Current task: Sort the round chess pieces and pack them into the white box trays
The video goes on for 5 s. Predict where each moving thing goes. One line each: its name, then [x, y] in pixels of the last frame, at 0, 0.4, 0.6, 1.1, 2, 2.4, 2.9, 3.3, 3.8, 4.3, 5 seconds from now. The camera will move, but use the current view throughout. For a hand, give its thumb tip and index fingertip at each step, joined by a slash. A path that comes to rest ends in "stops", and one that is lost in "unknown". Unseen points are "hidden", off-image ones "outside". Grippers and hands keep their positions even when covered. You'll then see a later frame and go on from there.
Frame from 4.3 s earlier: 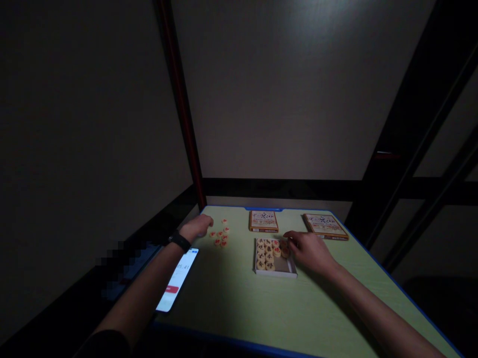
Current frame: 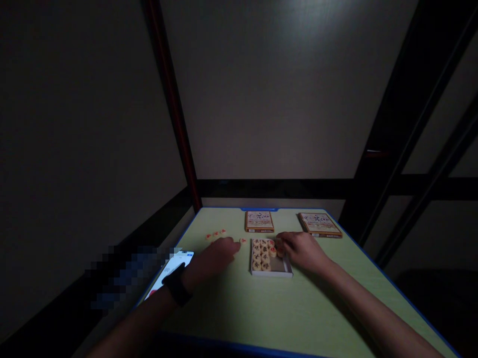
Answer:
round wooden chess piece: hidden [271, 233] [275, 235] [280, 235] [279, 235] [280, 255] [277, 261] stops
round wooden chess piece: hidden hidden hidden [258, 226] [267, 231] [265, 229] [267, 230] [267, 231] [267, 230] [268, 230] [278, 244]
left hand: [231, 254]/[237, 255] [271, 235]/[278, 231] [276, 238]/[283, 232] [267, 228]/[260, 223] [270, 231]/[268, 229] [268, 229]/[265, 226] [270, 229]/[266, 226] [269, 229]/[266, 226] [269, 228]/[266, 226] [269, 228]/[267, 227] [277, 234]/[272, 234]
right hand: [283, 243]/[278, 247] [274, 239]/[272, 227] [280, 235]/[277, 230] [278, 239]/[274, 233] [280, 239]/[273, 234] [281, 262]/[277, 259] [277, 269]/[280, 266] [283, 265]/[281, 267] [283, 262]/[284, 262] [282, 263]/[282, 265] [278, 249]/[283, 251]

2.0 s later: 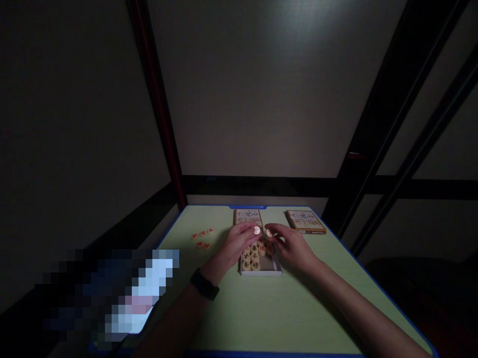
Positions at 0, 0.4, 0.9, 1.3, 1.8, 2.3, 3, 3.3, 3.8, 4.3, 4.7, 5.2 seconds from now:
round wooden chess piece: [269, 233] [269, 254] [265, 259] stops
round wooden chess piece: [257, 230] [255, 228] [256, 229] [256, 229] [257, 229] [257, 229] [267, 242] [263, 251] stops
left hand: [260, 229]/[258, 227] [258, 228]/[255, 224] [259, 227]/[256, 225] [259, 227]/[255, 225] [259, 227]/[256, 225] [259, 226]/[257, 226] [266, 233]/[262, 232] [246, 224]/[246, 229] [249, 229]/[250, 233] [252, 230]/[252, 233] [251, 229]/[252, 233] [247, 227]/[250, 230]
right hand: [269, 237]/[263, 232] [270, 260]/[266, 258] [266, 267]/[268, 263] [272, 263]/[269, 265] [271, 260]/[272, 259] [271, 261]/[271, 262] [267, 247]/[272, 249] [270, 259]/[271, 260] [269, 261]/[271, 264] [270, 258]/[271, 260] stops

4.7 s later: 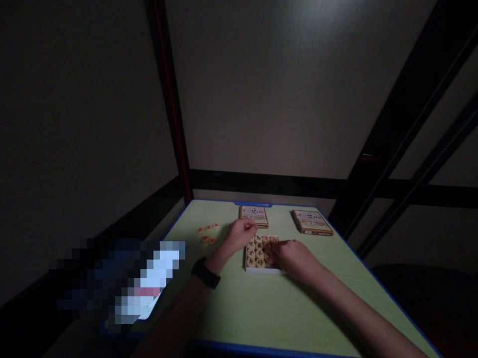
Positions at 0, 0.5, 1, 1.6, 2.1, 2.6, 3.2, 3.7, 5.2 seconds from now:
round wooden chess piece: hidden hidden [236, 236] [236, 236] [236, 236] [236, 236] [235, 233] [236, 232] [268, 232]
left hand: [256, 227]/[258, 230] [252, 224]/[255, 227] [208, 239]/[214, 236] [203, 235]/[207, 238] [202, 242]/[211, 237] [209, 245]/[215, 238] [235, 235]/[242, 231] [236, 236]/[243, 228] [278, 236]/[265, 230]
right hand: [275, 255]/[276, 257] [275, 256]/[276, 257] [277, 238]/[281, 246] [277, 236]/[282, 245] [276, 237]/[281, 245] [276, 237]/[281, 246] [276, 237]/[281, 246] [276, 237]/[281, 246] [271, 238]/[270, 234]

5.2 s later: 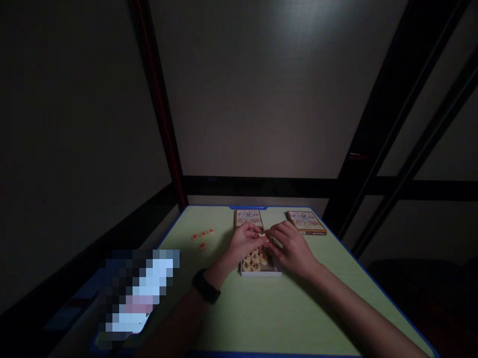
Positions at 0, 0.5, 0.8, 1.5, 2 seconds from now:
round wooden chess piece: [262, 235] [271, 258] hidden hidden hidden
left hand: [271, 238]/[259, 233] [261, 231]/[252, 230] stops
right hand: [265, 241]/[264, 237] [276, 262]/[274, 263] [275, 260]/[273, 258] stops

